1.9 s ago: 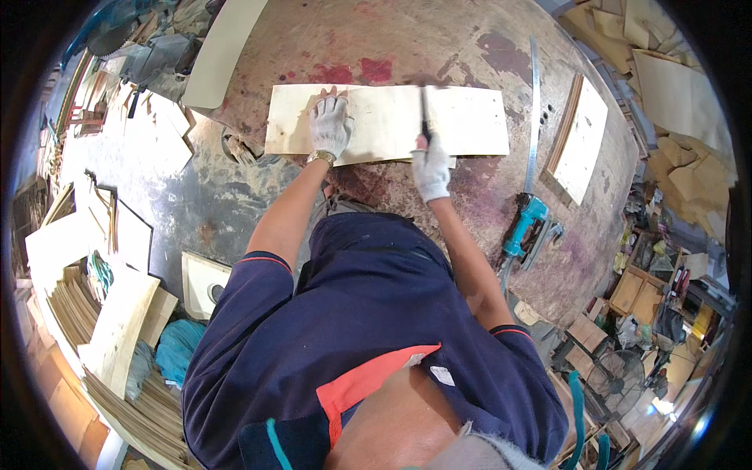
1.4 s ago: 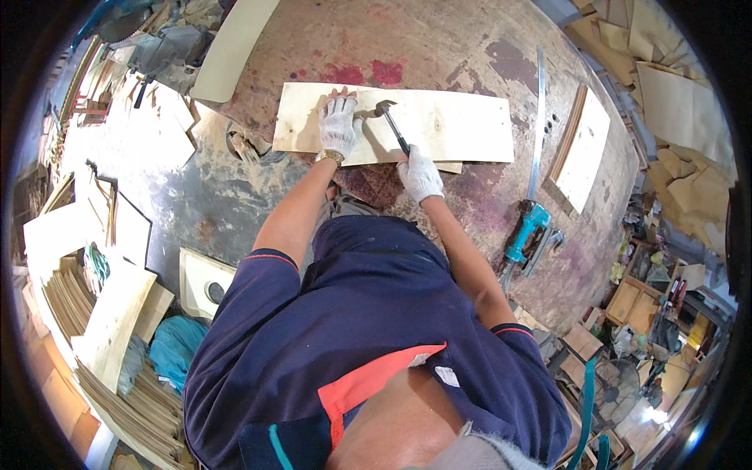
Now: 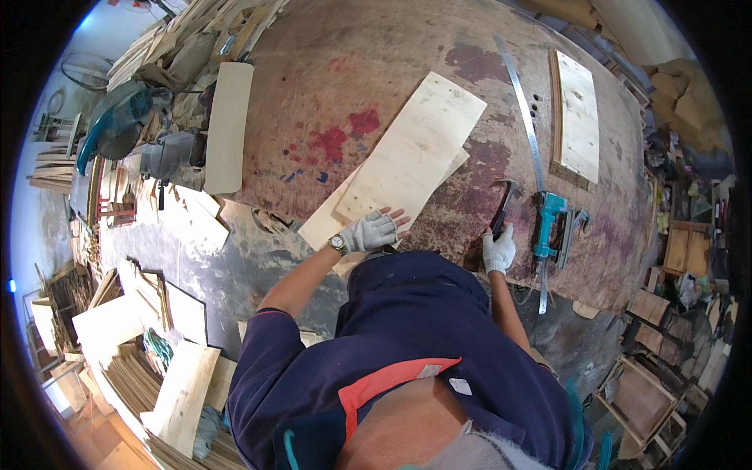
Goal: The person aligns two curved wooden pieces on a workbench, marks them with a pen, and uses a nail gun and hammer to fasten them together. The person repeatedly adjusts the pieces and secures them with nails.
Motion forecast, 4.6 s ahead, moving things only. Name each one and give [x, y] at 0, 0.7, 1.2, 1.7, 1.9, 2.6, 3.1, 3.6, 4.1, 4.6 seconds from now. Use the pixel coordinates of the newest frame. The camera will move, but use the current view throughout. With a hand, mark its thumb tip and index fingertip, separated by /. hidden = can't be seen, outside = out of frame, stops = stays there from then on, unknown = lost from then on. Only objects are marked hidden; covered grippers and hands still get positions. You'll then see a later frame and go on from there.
claw hammer with black handle: [502, 208] [502, 210] [501, 216] [497, 223] stops
plywood board with orange grain band: [412, 153] [392, 89] [313, 71] [306, 76] stops
pale plywood board with cross seam: [328, 223] [328, 223] [328, 223] [328, 223] [391, 190] [372, 195] [376, 198] [309, 210] [350, 200] [361, 207]
stack of plywood boards: [576, 117] [576, 117] [576, 117] [576, 117] [583, 123] [575, 116] [582, 108] [456, 162] [381, 224] [381, 224]
left hand: [388, 239]/[407, 229] [350, 133]/[347, 137] [255, 112]/[255, 106] [339, 179]/[310, 174] [329, 212]/[299, 213] [298, 247]/[296, 250] [290, 241]/[302, 241] [270, 297]/[271, 287] [268, 271]/[273, 268] [295, 246]/[289, 252]
right hand: [488, 228]/[507, 223] [486, 232]/[504, 225] [496, 231]/[511, 227] [567, 171]/[562, 171] [580, 165]/[569, 166] [578, 155]/[569, 156] [587, 145]/[582, 140] [525, 209]/[519, 202] [460, 149]/[457, 147] [438, 179]/[452, 174]

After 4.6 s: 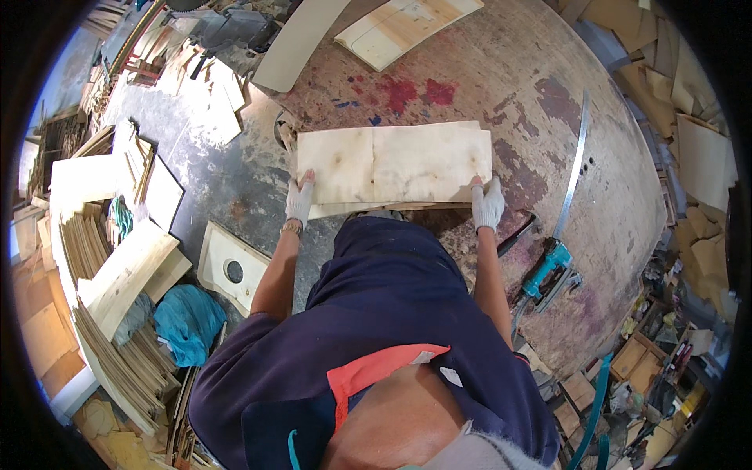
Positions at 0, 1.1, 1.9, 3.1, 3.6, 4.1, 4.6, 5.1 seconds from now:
pale plywood board with cross seam: [394, 166] [430, 151] [435, 149] [435, 149] [424, 133] [413, 156] [439, 128] [439, 128]
tan curved template sheet: [298, 38] [321, 34] [445, 81] [471, 149] [513, 176] [638, 215] [413, 156] [410, 156]
left hand: [313, 170]/[300, 173] [293, 72]/[294, 72] [369, 109]/[375, 110] [383, 99]/[372, 78] [403, 140]/[409, 134] [456, 134]/[462, 117] [346, 118]/[343, 116] [323, 129]/[317, 124]
right hand: [476, 178]/[489, 181] [495, 213]/[497, 219] [497, 168]/[512, 156] [499, 224]/[490, 222] [560, 260]/[555, 248] [598, 315]/[599, 309] [492, 225]/[486, 224] [482, 231]/[485, 237]

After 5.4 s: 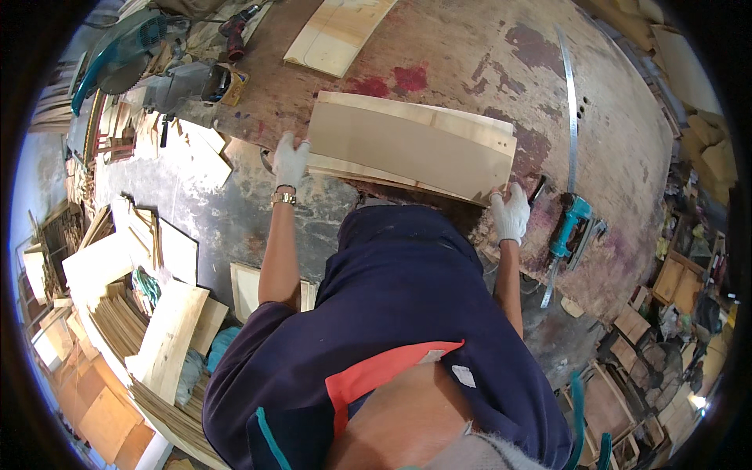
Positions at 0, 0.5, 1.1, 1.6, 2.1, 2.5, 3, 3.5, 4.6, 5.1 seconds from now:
pale plywood board with cross seam: [417, 120] [417, 120] [417, 120] [412, 151] [493, 74] [422, 107] [417, 122] stops
tan curved template sheet: [409, 149] [413, 140] [418, 137] [405, 149] [393, 48] [412, 140] [409, 150] stops
left hand: [306, 139]/[298, 139] [319, 134]/[306, 127] [435, 135]/[432, 108] [466, 152]/[453, 126] [326, 40]/[331, 38] [337, 145]/[343, 156] [320, 165]/[301, 142] [303, 170]/[295, 158] [315, 164]/[303, 155] [314, 161]/[302, 150]
right hand: [497, 191]/[509, 189] [501, 177]/[507, 173] [504, 164]/[506, 162] [517, 181]/[511, 182] [530, 160]/[514, 144] [517, 157]/[520, 157] [495, 196]/[500, 194] [487, 207]/[500, 195] [494, 203]/[503, 193] [493, 201]/[502, 192]

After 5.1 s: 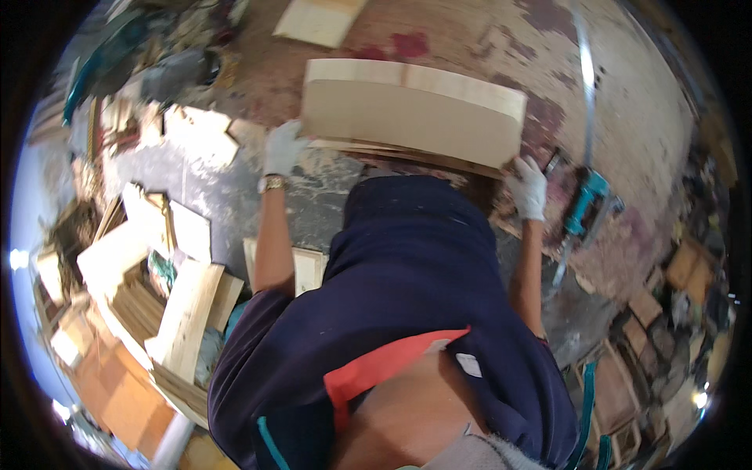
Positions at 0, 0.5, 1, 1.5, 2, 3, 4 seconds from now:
left hand: [314, 136]/[302, 125] [305, 136]/[292, 133] [306, 137]/[295, 128] [312, 137]/[299, 130] [320, 113]/[301, 108] [332, 120]/[308, 100] [335, 114]/[309, 95]
right hand: [504, 171]/[513, 162] [501, 172]/[510, 159] [500, 173]/[509, 148] [505, 173]/[509, 152] [509, 171]/[514, 150] [503, 169]/[507, 146] [506, 169]/[508, 132]

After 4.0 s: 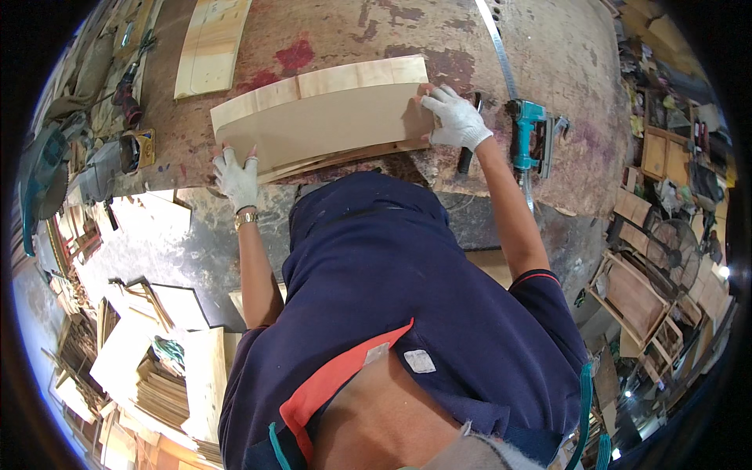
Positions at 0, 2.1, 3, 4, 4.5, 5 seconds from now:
blue and white pen: hidden hidden [317, 118] [229, 102] [232, 97] [241, 91]
left hand: [254, 150]/[225, 142] [322, 127]/[274, 110] [292, 120]/[280, 122] [304, 118]/[292, 119] [310, 115]/[298, 114] [311, 109]/[293, 109]

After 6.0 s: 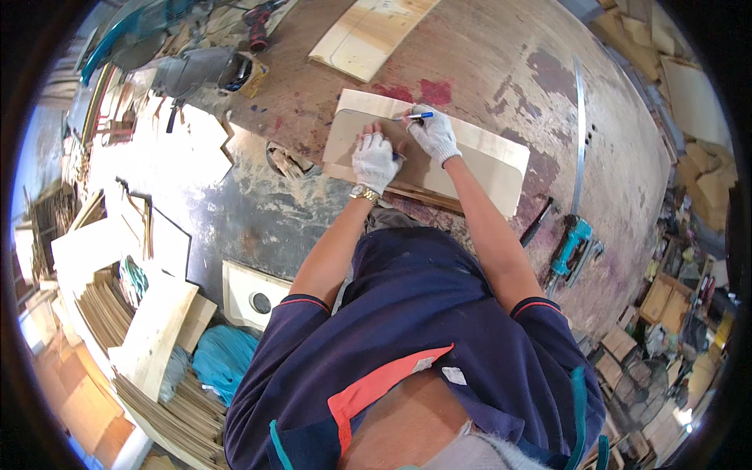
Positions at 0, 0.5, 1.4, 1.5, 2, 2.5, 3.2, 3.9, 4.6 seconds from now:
tan curved template sheet: [421, 162] [421, 162] [421, 162] [421, 162] [421, 162] [421, 162] [421, 162] [444, 137] [386, 92]
blue and white pen: [414, 116] [497, 155] [523, 174] [527, 176] [526, 190] [521, 193] [508, 208] [550, 185] [465, 172]
left hand: [401, 146]/[384, 140] [396, 143]/[378, 142] [470, 186]/[465, 176] [469, 187]/[464, 176] [472, 185]/[465, 177] [472, 188]/[465, 177] [411, 197]/[403, 176] [409, 149]/[418, 169] [376, 100]/[384, 122]
right hand: [405, 120]/[409, 117] [485, 151]/[484, 152] [515, 173]/[515, 170] [518, 176]/[518, 173] [519, 188]/[522, 179] [516, 195]/[522, 186] [502, 200]/[511, 198] [542, 168]/[545, 168] [450, 163]/[448, 160]

